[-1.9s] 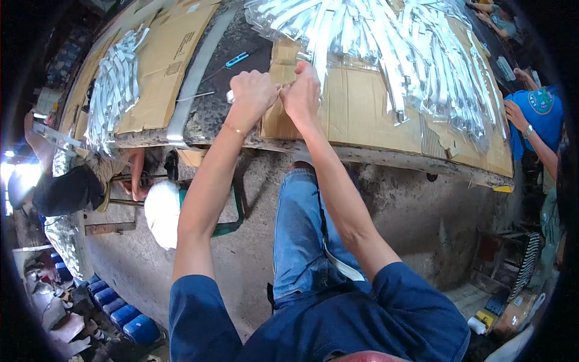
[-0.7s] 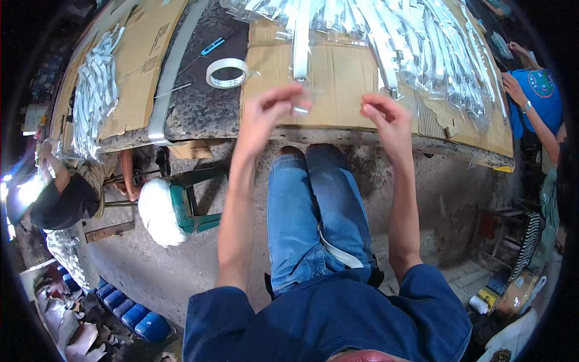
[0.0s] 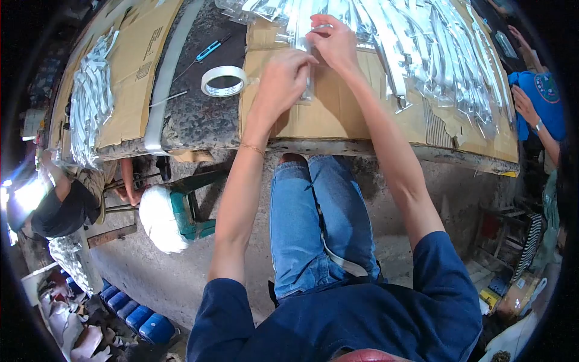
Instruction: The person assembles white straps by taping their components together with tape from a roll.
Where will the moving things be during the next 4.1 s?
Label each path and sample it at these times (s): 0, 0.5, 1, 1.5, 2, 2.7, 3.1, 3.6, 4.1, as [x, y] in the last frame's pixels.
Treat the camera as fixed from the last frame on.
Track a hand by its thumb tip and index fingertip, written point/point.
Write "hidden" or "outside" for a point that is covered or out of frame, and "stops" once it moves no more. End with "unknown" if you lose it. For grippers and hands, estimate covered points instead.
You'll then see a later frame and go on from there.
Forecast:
left hand: [305, 61]/[307, 56] [304, 78]/[310, 70] [296, 73]/[305, 65] [304, 64]/[302, 58] [300, 64]/[300, 51] [302, 68]/[297, 67] [298, 64]/[296, 58] [302, 70]/[302, 63] [300, 70]/[300, 62]
right hand: [308, 34]/[312, 20] [323, 11]/[322, 14] [295, 21]/[293, 24] [293, 24]/[291, 22] [327, 55]/[333, 38] [319, 49]/[328, 34] [299, 47]/[300, 33] [310, 32]/[307, 28] [302, 37]/[301, 36]

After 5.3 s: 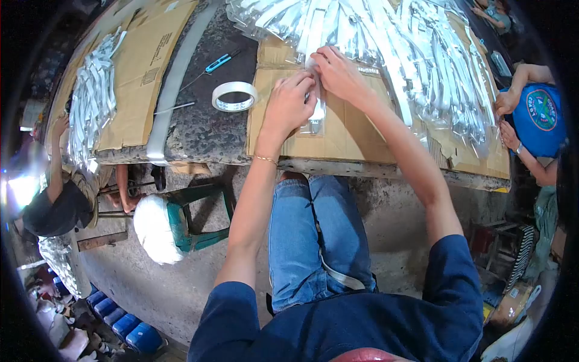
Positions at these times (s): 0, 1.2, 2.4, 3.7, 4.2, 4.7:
roll of clear tape: [234, 97] [280, 198] [286, 204] [273, 235] [285, 231] [288, 194]
white two-ended strap in clear plastic: [314, 62] [320, 110] stops
left hand: [313, 92]/[313, 85] [294, 211]/[282, 205] [305, 211]/[293, 207] [279, 248]/[275, 246] [306, 240]/[294, 236] [306, 197]/[288, 197]
right hand: [321, 68]/[315, 58] [314, 200]/[311, 198] [319, 209]/[316, 200] [320, 206]/[317, 193] [322, 231]/[322, 232] [319, 191]/[318, 193]

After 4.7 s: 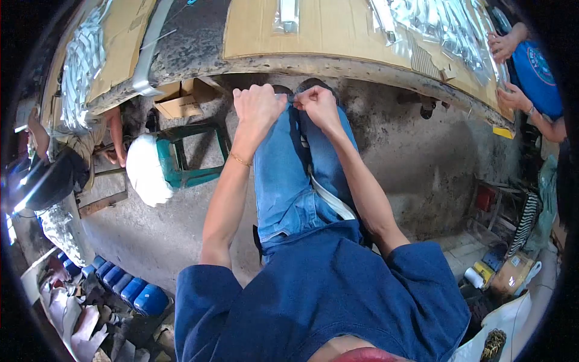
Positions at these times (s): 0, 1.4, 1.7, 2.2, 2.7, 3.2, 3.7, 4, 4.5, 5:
roll of clear tape: [269, 100] [272, 91] [273, 88] [244, 94] [252, 100] [209, 40] [210, 27] [202, 35] [214, 42] [214, 42]
white two-ended strap in clear plastic: [288, 11] [288, 11] [288, 11] [288, 11] [288, 11] [288, 11] [288, 11] [288, 11] outside outside
left hand: [284, 96]/[266, 99] [285, 94]/[281, 90] [286, 89]/[283, 85] [258, 95]/[256, 93] [266, 90]/[266, 89] [223, 26]/[200, 37] [233, 19]/[222, 13] [252, 11]/outside outside outside
right hand: [300, 94]/[301, 98] [303, 93]/[302, 99] [305, 87]/[303, 93] [330, 85]/[328, 90] [278, 89]/[289, 68] [246, 21]/[265, 3] outside [395, 32]/[393, 28] [418, 50]/[435, 48] [416, 50]/[433, 46]

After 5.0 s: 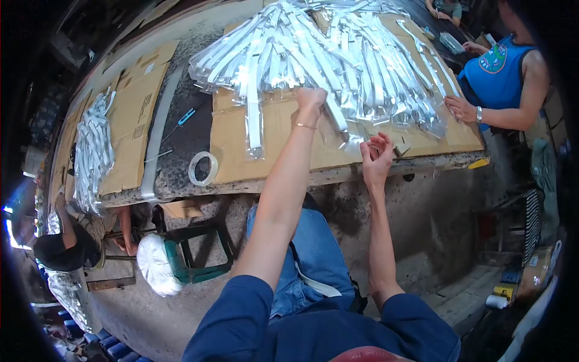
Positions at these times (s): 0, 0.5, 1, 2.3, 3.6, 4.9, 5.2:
white two-ended strap in clear plastic: [319, 86] [300, 90] [302, 98] [308, 111] [306, 109] [300, 108] [288, 134]
left hand: [322, 91]/[321, 97] [297, 93]/[312, 89] [305, 126]/[293, 108] [319, 136]/[302, 117] [312, 134]/[310, 125] [311, 134]/[308, 124] [229, 159]/[222, 154]
right hand: [363, 144]/[378, 132] [320, 147]/[343, 117] [325, 166]/[345, 147] [321, 117]/[333, 98] [307, 100]/[307, 99] [307, 106]/[301, 102] [262, 122]/[255, 115]

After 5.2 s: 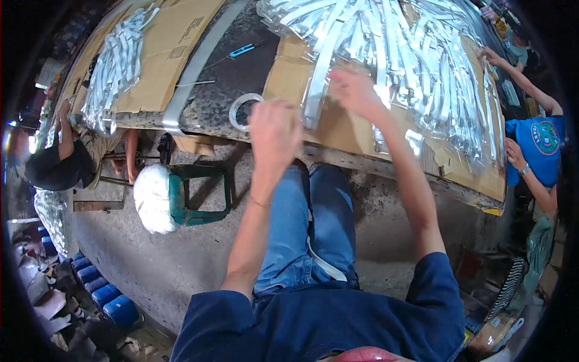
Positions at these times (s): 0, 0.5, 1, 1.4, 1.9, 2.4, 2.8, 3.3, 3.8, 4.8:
roll of clear tape: [246, 111] [241, 118] [272, 202] [283, 177] [286, 173] [274, 174] [276, 185] [252, 144] [251, 83] [247, 94]
white two-ended strap in clear plastic: [382, 81] [382, 81] [382, 81] [382, 81] [382, 81] [382, 81] [382, 81] [382, 81] [382, 81] [373, 56]
left hand: [296, 114]/[289, 106] [249, 128]/[243, 127] [289, 206]/[274, 205] [299, 180]/[283, 178] [299, 177]/[287, 172] [286, 174]/[283, 170] [283, 181]/[289, 182] [275, 135]/[252, 143] [270, 83]/[259, 78] [363, 9]/[352, 3]
right hand: [337, 88]/[332, 77] [277, 111]/[276, 107] [303, 206]/[304, 206] [310, 179]/[311, 178] [312, 177]/[314, 178] [323, 186]/[323, 184] [295, 179]/[301, 157] [301, 130]/[316, 107] [294, 69]/[302, 50] [395, 132]/[407, 127]

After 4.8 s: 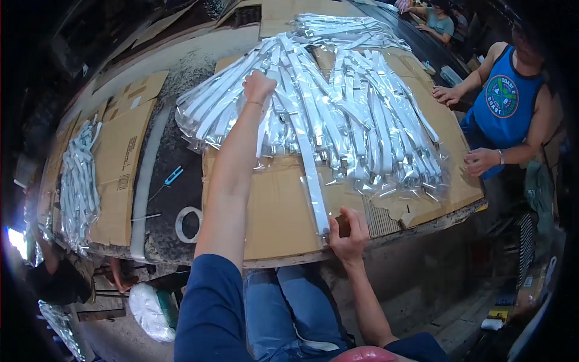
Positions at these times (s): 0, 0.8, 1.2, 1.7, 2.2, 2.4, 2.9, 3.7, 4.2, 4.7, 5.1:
white two-ended strap in clear plastic: [298, 131] outside hidden hidden outside outside outside outside outside outside outside
left hand: [271, 83]/[260, 81] [235, 11]/outside unknown
right hand: [334, 221]/[344, 210] [417, 198]/[437, 163] unknown

